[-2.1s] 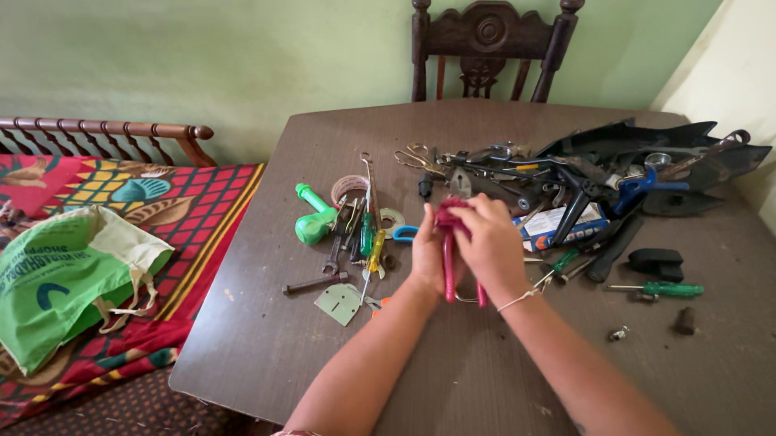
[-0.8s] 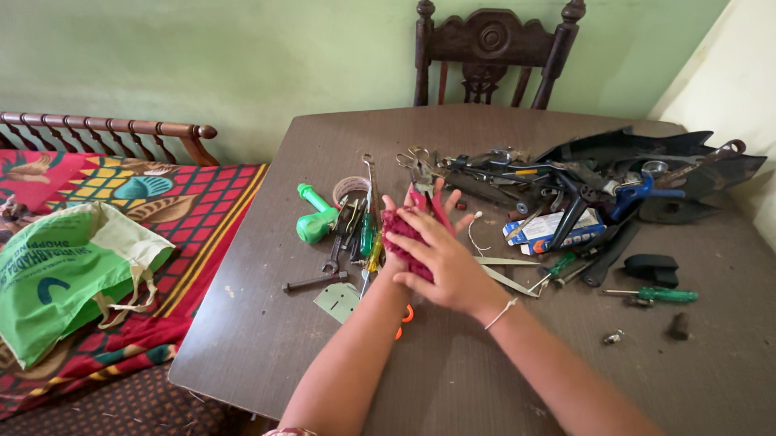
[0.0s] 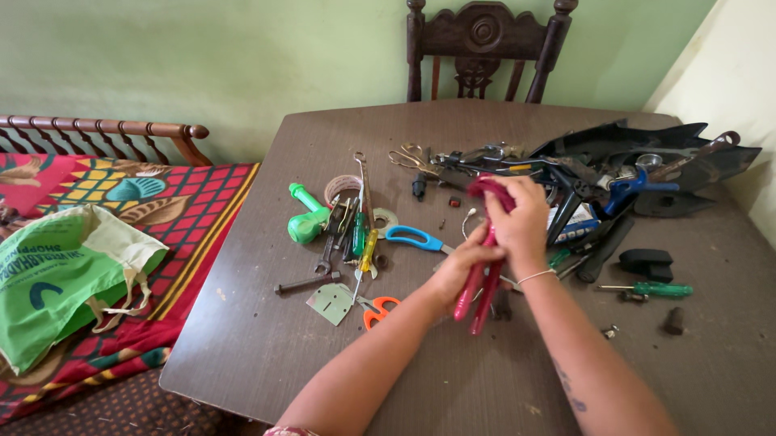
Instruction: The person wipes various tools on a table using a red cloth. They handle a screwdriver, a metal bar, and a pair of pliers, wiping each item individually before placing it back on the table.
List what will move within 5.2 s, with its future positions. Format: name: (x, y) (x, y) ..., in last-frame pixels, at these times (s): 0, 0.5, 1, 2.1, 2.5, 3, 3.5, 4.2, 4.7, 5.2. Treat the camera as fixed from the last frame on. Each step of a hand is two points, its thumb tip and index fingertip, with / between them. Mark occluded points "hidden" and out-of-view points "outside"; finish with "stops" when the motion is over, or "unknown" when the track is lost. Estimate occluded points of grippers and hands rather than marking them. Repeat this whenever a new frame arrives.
red-handled pliers: (486, 259) (489, 252) (463, 250) (484, 257) (452, 245) (495, 256) (475, 250) (467, 254) (476, 253) (460, 250)
red cloth: (491, 194) (512, 186) (460, 218) (523, 198) (478, 193) (531, 195) (514, 207) (517, 197) (568, 187) (505, 201)
left hand: (493, 249)/(501, 217) (495, 266)/(499, 208) (477, 245)/(447, 202) (485, 262)/(501, 220) (455, 231)/(468, 204) (501, 274)/(512, 220) (476, 250)/(490, 211) (464, 240)/(474, 211) (461, 235)/(490, 220) (456, 221)/(466, 205)
right hand: (488, 196)/(489, 182) (510, 189)/(516, 177) (456, 224)/(455, 209) (536, 178)/(531, 175) (467, 207)/(477, 175) (548, 177)/(527, 186) (533, 183)/(507, 186) (528, 185)/(532, 180) (585, 177)/(597, 178) (510, 188)/(522, 180)

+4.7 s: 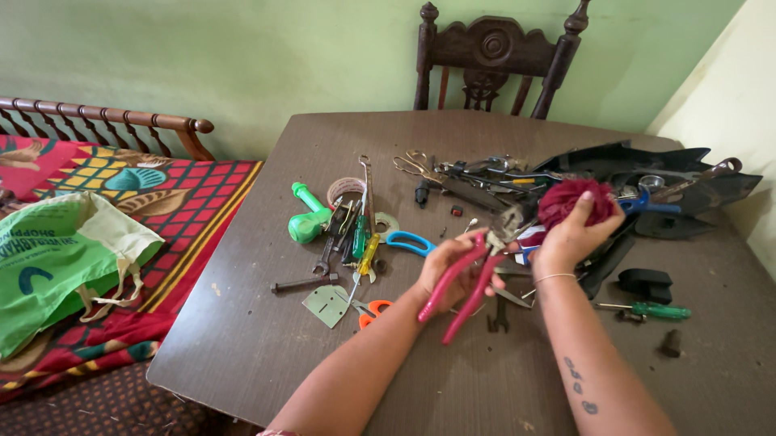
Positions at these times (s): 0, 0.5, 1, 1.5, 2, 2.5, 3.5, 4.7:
red-handled pliers: (480, 263) (465, 259) (466, 259) (476, 265) (472, 262) (477, 267) (482, 270) (513, 252)
red cloth: (574, 203) (511, 213) (507, 213) (505, 221) (529, 214) (495, 214) (521, 231) (543, 211)
left hand: (467, 244)/(495, 231) (462, 230)/(472, 215) (464, 227)/(470, 210) (480, 236)/(490, 222) (471, 231)/(486, 222) (476, 247)/(496, 229) (488, 259)/(501, 230) (502, 257)/(509, 255)
right hand: (590, 194)/(602, 196) (517, 201)/(529, 194) (519, 201)/(520, 196) (498, 211)/(505, 189) (534, 201)/(538, 194) (491, 215)/(491, 203) (512, 213)/(509, 205) (533, 206)/(542, 189)

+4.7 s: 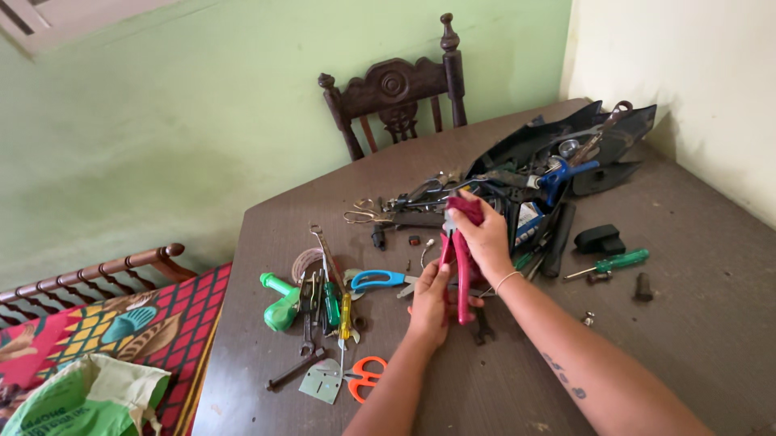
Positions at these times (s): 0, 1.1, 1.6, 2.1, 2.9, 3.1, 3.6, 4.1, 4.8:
red-handled pliers: (456, 257) (443, 245) (439, 267) (431, 260) (448, 263) (462, 268) (456, 264) (433, 268) (434, 270)
red cloth: (466, 211) (400, 295) (419, 245) (452, 219) (445, 220) (464, 227) (486, 219) (434, 236) (422, 247)
left hand: (447, 265)/(455, 260) (410, 265)/(432, 255) (421, 259)/(437, 253) (409, 257)/(434, 245) (436, 265)/(452, 242) (449, 273)/(465, 247) (437, 266)/(460, 254) (415, 260)/(440, 255) (418, 260)/(445, 256)
right hand: (453, 210)/(458, 192) (406, 303)/(387, 286) (421, 253)/(415, 233) (440, 226)/(438, 210) (440, 219)/(446, 218) (465, 202)/(475, 218) (501, 184)/(491, 206) (419, 237)/(424, 232) (414, 240)/(418, 234)

